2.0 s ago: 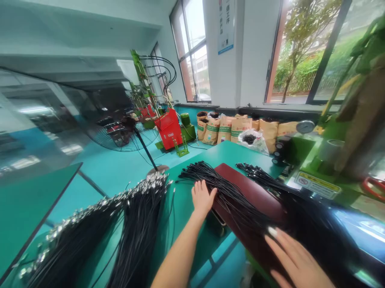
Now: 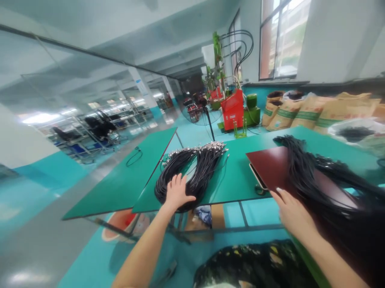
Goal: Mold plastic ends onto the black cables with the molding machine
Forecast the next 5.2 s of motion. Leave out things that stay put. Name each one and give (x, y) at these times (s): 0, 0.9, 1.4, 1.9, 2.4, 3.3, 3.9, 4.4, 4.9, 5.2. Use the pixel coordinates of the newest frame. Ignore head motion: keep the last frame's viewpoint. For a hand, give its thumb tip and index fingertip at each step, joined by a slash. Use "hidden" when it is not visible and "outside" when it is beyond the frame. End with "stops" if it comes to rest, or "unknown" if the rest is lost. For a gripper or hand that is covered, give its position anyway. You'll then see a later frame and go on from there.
bunch of black cables with bare metal connectors: hidden hidden (163, 166) (181, 192) (172, 178) (164, 150) (186, 175) (198, 166) (223, 175) (241, 178)
left hand: (194, 195)/(186, 175) (180, 198)/(181, 192) (174, 167)/(173, 168) (181, 196)/(182, 186) (175, 182)/(179, 178) (165, 153)/(169, 151) (179, 185)/(183, 181) unknown
right hand: (285, 205)/(273, 192) (277, 206)/(273, 194) (277, 206)/(274, 194) (276, 208)/(274, 194) (276, 207)/(274, 194) (181, 186)/(179, 190) (193, 162)/(188, 168) (199, 141)/(197, 141) (223, 156)/(226, 153) (235, 168)/(237, 171)

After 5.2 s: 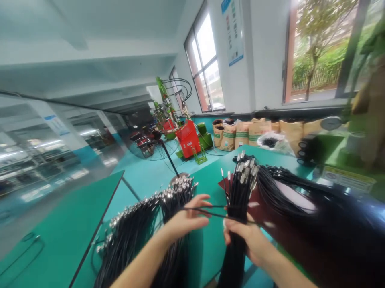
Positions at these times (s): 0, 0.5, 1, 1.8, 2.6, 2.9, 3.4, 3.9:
bunch of black cables with bare metal connectors: (236, 232) (235, 228) (246, 230) (247, 232) (227, 237) (240, 240) (249, 248) (256, 259)
left hand: (211, 223)/(212, 199) (171, 203)/(176, 204) (262, 225)/(264, 216) (243, 196)/(259, 216) (240, 205)/(238, 206) (255, 212)/(254, 217) (269, 240)/(265, 230) (273, 250)/(265, 240)
right hand: (225, 220)/(226, 221) (226, 221)/(224, 214) (264, 256)/(265, 252) (267, 194)/(259, 200) unknown

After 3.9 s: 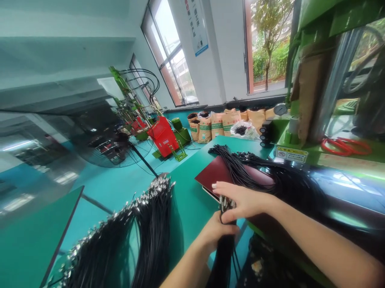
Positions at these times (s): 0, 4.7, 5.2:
left hand: (239, 230)/(234, 222) (213, 286)/(217, 284) unknown
right hand: (222, 219)/(214, 187) (218, 222)/(213, 205) (224, 225)/(216, 204)

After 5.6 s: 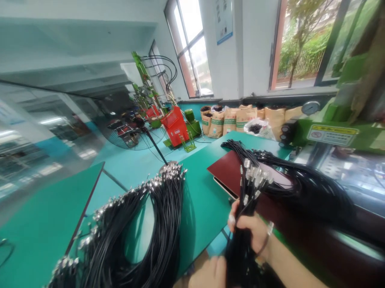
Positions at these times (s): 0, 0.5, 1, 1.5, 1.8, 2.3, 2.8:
bunch of black cables with bare metal connectors: (242, 234) (240, 231) (249, 228) (243, 229) (236, 222) (241, 221) (242, 220)
right hand: (239, 225)/(236, 212) (234, 232)/(229, 217) (243, 249)/(233, 237) (238, 255)/(230, 247) (220, 237)/(220, 228) (227, 224)/(229, 213) (225, 224)/(226, 214)

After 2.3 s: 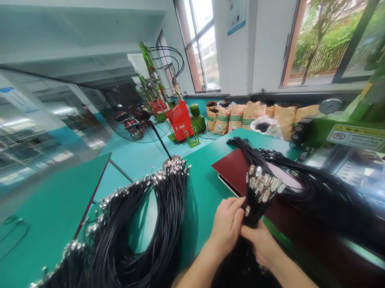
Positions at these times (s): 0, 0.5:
left hand: (240, 207)/(247, 199) (240, 208)/(239, 215)

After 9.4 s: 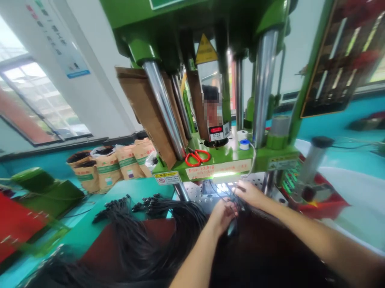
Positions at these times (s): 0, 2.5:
bunch of black cables with bare metal connectors: (232, 218) (195, 266)
left hand: (234, 202)/(231, 199) (192, 247)/(193, 266)
right hand: (239, 194)/(236, 192) (257, 186)/(257, 191)

